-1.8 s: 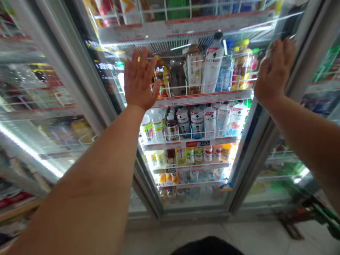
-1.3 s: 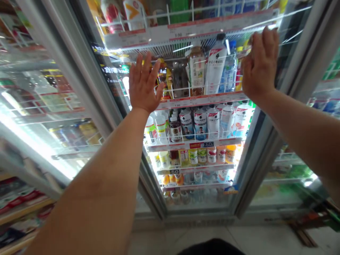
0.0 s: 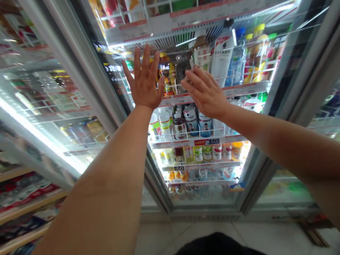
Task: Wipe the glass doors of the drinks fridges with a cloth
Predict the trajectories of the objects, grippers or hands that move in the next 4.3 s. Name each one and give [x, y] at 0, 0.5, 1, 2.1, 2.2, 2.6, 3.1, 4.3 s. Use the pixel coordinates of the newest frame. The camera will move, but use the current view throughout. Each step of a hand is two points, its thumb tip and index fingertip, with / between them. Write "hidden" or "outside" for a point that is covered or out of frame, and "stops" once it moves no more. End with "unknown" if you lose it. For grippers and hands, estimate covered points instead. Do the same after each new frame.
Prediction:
beige patterned cloth: [195, 76] [192, 78] [184, 82] [173, 83] [173, 88] [174, 84] [161, 60] [134, 96]
left hand: [165, 79]/[157, 55] [164, 79]/[158, 57] [172, 87]/[161, 59] [170, 93]/[172, 81] [168, 96]/[171, 85] [178, 100]/[187, 94] [182, 86]/[179, 68] [157, 117]/[152, 97]
right hand: [194, 91]/[181, 77] [191, 91]/[177, 79] [186, 98]/[174, 72] [213, 77]/[208, 51] [212, 77]/[207, 51] [215, 76]/[208, 50] [213, 81]/[208, 50] [216, 79]/[209, 53]

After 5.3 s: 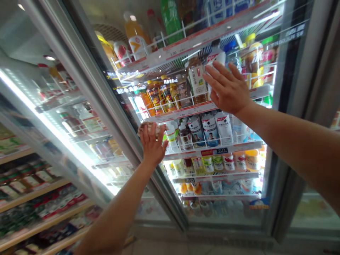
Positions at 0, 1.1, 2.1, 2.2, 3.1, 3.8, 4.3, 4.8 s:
beige patterned cloth: [150, 131] [162, 134] [170, 125] [173, 128] [193, 121] [180, 127] [161, 121] [158, 137]
left hand: [168, 142]/[164, 128] [177, 145]/[179, 132] [187, 137]/[186, 123] [191, 141]/[190, 125] [212, 137]/[212, 121] [196, 141]/[200, 128] [181, 135]/[180, 121] [174, 147]/[170, 134]

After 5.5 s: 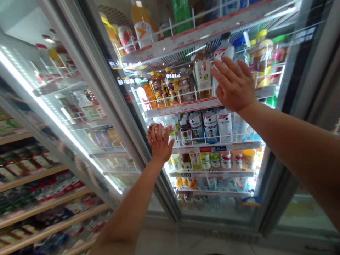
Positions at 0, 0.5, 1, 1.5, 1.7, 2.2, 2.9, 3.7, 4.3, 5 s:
beige patterned cloth: [157, 132] [146, 109] [150, 100] [164, 80] [191, 88] [225, 68] [205, 108] [215, 96] [207, 84] [184, 98]
left hand: [174, 138]/[169, 126] [167, 117]/[160, 103] [172, 113]/[165, 97] [187, 95]/[178, 77] [214, 110]/[207, 87] [186, 117]/[177, 99] [171, 118]/[163, 104] [171, 118]/[164, 104] stops
right hand: [220, 84]/[209, 68] [217, 88]/[206, 69] [217, 90]/[207, 67] [217, 89]/[209, 65] [209, 105]/[199, 84] [221, 85]/[210, 67] [211, 119]/[200, 106] [211, 110]/[210, 86] [204, 105]/[197, 84] [189, 111]/[172, 97]

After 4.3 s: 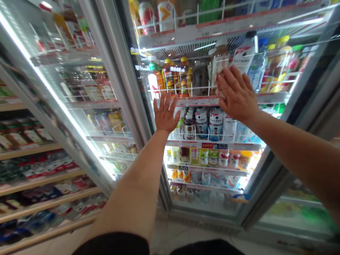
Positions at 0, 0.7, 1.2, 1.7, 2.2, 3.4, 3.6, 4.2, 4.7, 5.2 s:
beige patterned cloth: [226, 81] [200, 91] [236, 83] [265, 67] [216, 66] [243, 89] [257, 62] [213, 70] [191, 67] [175, 60]
right hand: [218, 101]/[216, 79] [202, 105]/[190, 88] [228, 101]/[224, 81] [249, 87]/[255, 59] [215, 85]/[208, 61] [242, 103]/[234, 88] [249, 85]/[248, 62] [212, 90]/[204, 69] [193, 87]/[182, 64] [175, 84]/[165, 54]

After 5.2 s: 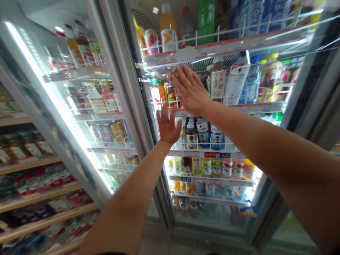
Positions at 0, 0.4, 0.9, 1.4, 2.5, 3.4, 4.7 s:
beige patterned cloth: [178, 76] [185, 92] [197, 97] [198, 130] [194, 124] [185, 137] [147, 64]
left hand: [182, 120]/[177, 103] [194, 107]/[194, 99] [197, 109]/[201, 92] [191, 132]/[204, 127] [194, 135]/[203, 127] [181, 144]/[190, 139] [155, 86]/[154, 60]
right hand: [178, 97]/[169, 72] [216, 86]/[208, 67] [230, 104]/[225, 86] [232, 104]/[225, 87] [232, 104]/[224, 91] [216, 117]/[224, 94] [206, 122]/[204, 106]

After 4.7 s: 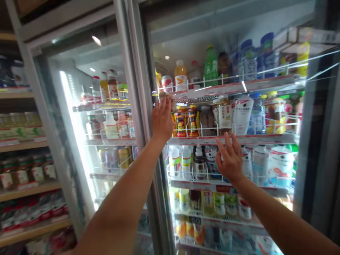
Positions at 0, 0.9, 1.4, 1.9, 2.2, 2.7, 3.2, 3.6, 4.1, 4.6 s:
beige patterned cloth: [165, 101] [168, 141] [175, 149] [185, 147] [202, 153] [207, 180] [200, 159] [205, 164] [222, 171] [250, 152]
left hand: [170, 118]/[172, 99] [173, 154]/[173, 138] [178, 165]/[180, 151] [192, 159]/[191, 144] [200, 166]/[190, 149] [187, 161]/[184, 149] [188, 162]/[183, 150] [188, 162]/[183, 150] [188, 162]/[183, 150] [188, 162]/[185, 148]
right hand: [219, 152]/[217, 138] [217, 156]/[211, 143] [218, 156]/[211, 143] [209, 165]/[205, 154] [204, 169]/[199, 155] [207, 183]/[200, 174] [196, 168]/[193, 155] [205, 170]/[200, 157] [219, 174]/[219, 161] [244, 158]/[248, 143]

